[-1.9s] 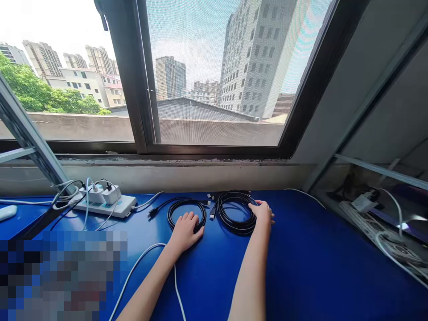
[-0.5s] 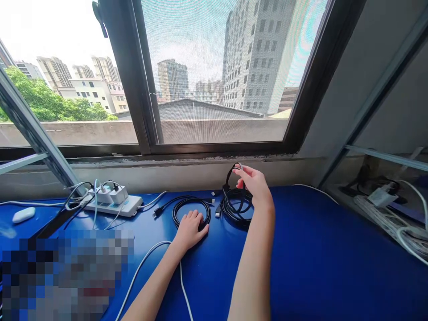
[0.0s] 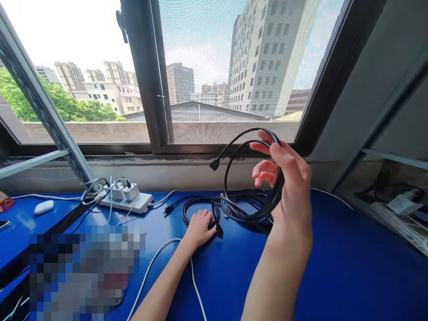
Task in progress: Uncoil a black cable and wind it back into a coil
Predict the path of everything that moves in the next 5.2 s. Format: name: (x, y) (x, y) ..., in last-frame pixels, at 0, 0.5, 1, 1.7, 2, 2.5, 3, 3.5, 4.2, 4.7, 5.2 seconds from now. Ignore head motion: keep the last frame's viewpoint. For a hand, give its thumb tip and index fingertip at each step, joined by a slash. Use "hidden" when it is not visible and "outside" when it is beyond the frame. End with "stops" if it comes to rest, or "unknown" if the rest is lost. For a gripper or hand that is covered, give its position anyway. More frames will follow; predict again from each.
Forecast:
black HDMI cable: (251, 177) (225, 191) (206, 167) (155, 175) (173, 174) (191, 199) (184, 187) (189, 180) (192, 180) (200, 193) (187, 180)
left hand: (215, 224)/(212, 224) (188, 202)/(190, 203) (212, 185)/(219, 208) (156, 140)/(169, 164) (139, 137)/(154, 164) (112, 143)/(122, 165) (170, 151)/(178, 161) (163, 145)/(177, 157) (154, 141)/(182, 165) (153, 139)/(194, 172) unknown
right hand: (267, 144)/(254, 136) (208, 157)/(226, 127) (204, 153)/(214, 124) (178, 198)/(175, 190) (221, 153)/(218, 153) (291, 148)/(286, 157) (234, 148)/(237, 155) (238, 155)/(237, 142) (203, 164)/(214, 142) (211, 160)/(208, 143) (175, 186)/(174, 154)

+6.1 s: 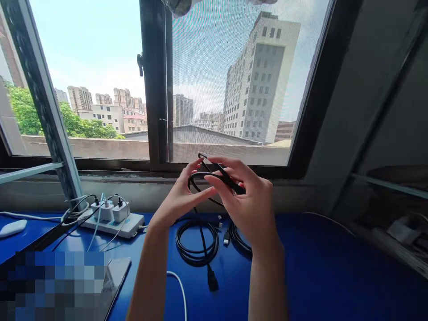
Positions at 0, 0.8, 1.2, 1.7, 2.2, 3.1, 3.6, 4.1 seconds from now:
black HDMI cable: (213, 185) (191, 189) (203, 186) (242, 182) (227, 178) (232, 168) (221, 178) (217, 186)
left hand: (216, 187)/(204, 162) (177, 167)/(172, 185) (188, 164)/(180, 182) (225, 185)/(221, 214) (222, 181)/(232, 204) (209, 166)/(212, 165) (193, 170)/(197, 158) (195, 174)/(202, 168)
right hand: (208, 175)/(204, 162) (196, 183)/(204, 163) (214, 166)/(216, 188) (259, 156)/(249, 179) (229, 168)/(223, 179) (250, 159)/(238, 157) (225, 169)/(246, 147) (223, 165)/(237, 158)

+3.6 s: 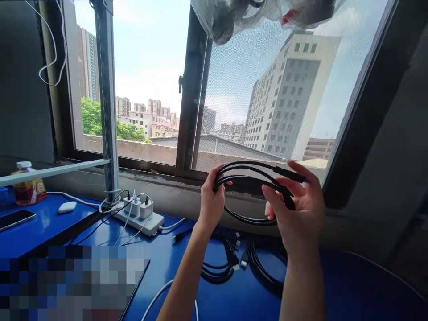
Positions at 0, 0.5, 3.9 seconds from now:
black HDMI cable: (251, 193) (247, 200) (217, 214)
left hand: (222, 180)/(227, 169) (225, 184)/(233, 180) (206, 197)/(198, 206)
right hand: (260, 185)/(283, 166) (256, 180)/(271, 175) (216, 199)/(216, 193)

